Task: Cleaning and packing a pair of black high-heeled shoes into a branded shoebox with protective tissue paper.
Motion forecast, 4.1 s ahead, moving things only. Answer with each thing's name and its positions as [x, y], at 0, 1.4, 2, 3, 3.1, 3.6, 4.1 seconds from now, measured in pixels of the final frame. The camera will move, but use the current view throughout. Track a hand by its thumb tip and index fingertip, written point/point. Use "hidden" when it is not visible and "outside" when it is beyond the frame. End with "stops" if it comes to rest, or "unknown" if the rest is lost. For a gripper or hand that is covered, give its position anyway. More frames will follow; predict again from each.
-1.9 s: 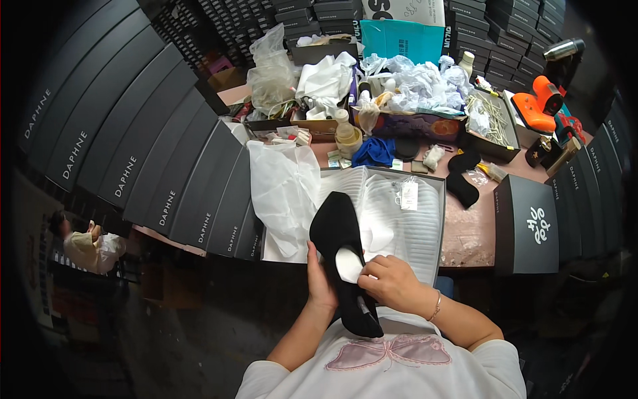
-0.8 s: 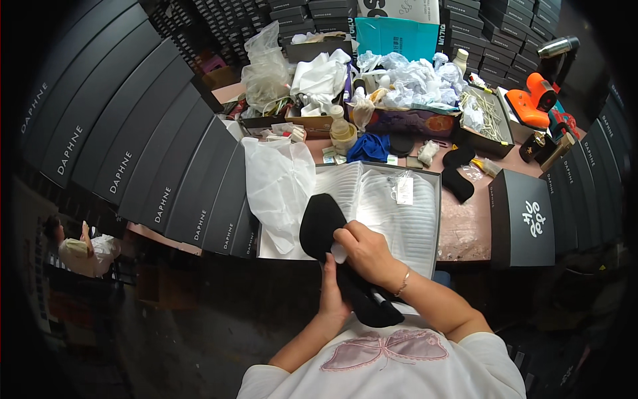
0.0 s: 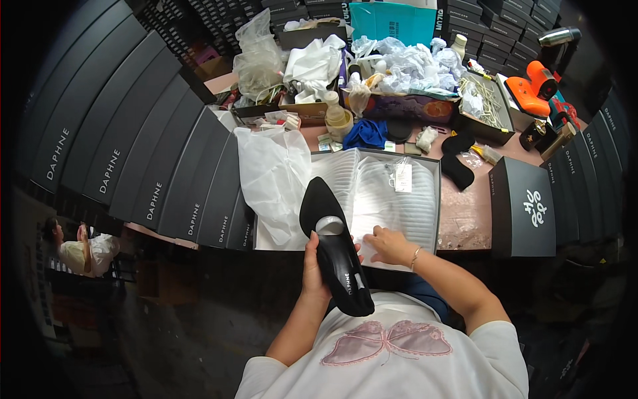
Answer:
black suede high-heeled shoe: [332, 244] [376, 249] [373, 225] [351, 268] [351, 260] [372, 223] [338, 194]
black cleaning sponge: [458, 144] [458, 144] [457, 144] [408, 186] [365, 203] [360, 242] [345, 179]
translucent plastic toe shaper: [329, 226] [379, 232] [374, 212] [348, 268] [351, 239] hidden hidden
left hand: [309, 232]/[346, 234] [358, 239]/[400, 244] [361, 211]/[399, 230] [328, 261]/[370, 269] [324, 242]/[381, 242] [340, 245]/[361, 221] [303, 202]/[318, 187]
right hand: [376, 255]/[370, 241] [377, 237]/[384, 197] [464, 151]/[464, 138] [418, 203]/[410, 170] [389, 228]/[370, 203] [411, 225]/[399, 211] [372, 209]/[359, 189]

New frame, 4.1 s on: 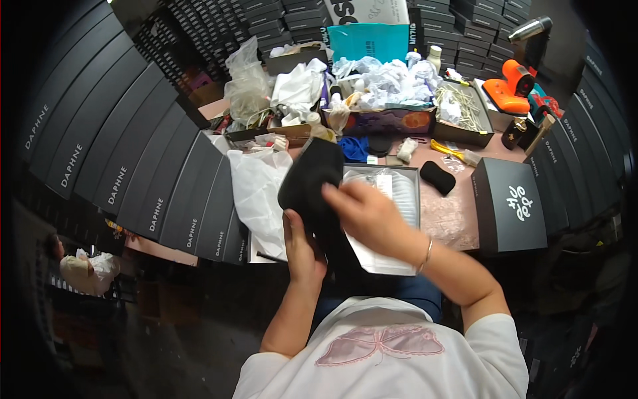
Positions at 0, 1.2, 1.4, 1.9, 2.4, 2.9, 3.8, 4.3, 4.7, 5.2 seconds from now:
black suede high-heeled shoe: [317, 204] [277, 219] [298, 222] [266, 237] [328, 269] [283, 206] [294, 203] stops
black cleaning sponge: [319, 190] [376, 254] [352, 295] [389, 303] hidden hidden [456, 191] stops
translucent plastic toe shaper: hidden [285, 231] hidden hidden hidden [287, 193] [297, 196] stops
white striped tissue paper: [394, 199] [394, 199] [394, 199] [394, 199] [394, 199] [394, 199] [377, 201] [391, 190] [438, 199] [445, 215]
left hand: [285, 212]/[299, 200] [257, 244]/[290, 200] [285, 250]/[301, 213] [259, 279]/[275, 218] [273, 263]/[297, 228] [271, 186]/[276, 190] [370, 225]/[349, 224] [386, 224]/[374, 209] [429, 313]/[439, 302] [330, 242]/[322, 227]
right hand: [345, 214]/[331, 197] [391, 267]/[375, 245] [362, 302]/[332, 276] [392, 312]/[357, 285] [323, 302]/[311, 296] [406, 192]/[409, 164] [412, 213]/[411, 209] [431, 205]/[431, 199] [401, 234]/[398, 211] [422, 207]/[427, 198]

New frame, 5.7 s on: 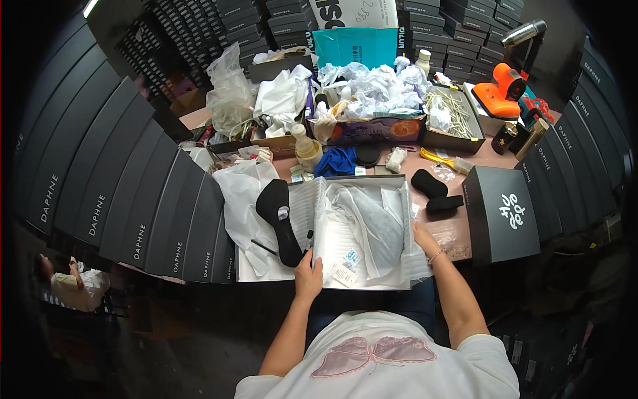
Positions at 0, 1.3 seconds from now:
white striped tissue paper: [417, 249] [414, 214]
shoe in white fabric bag: [371, 227] [345, 228]
left hand: [321, 257]/[315, 247] [324, 272]/[358, 264]
right hand: [410, 222]/[410, 223] [396, 244]/[397, 250]

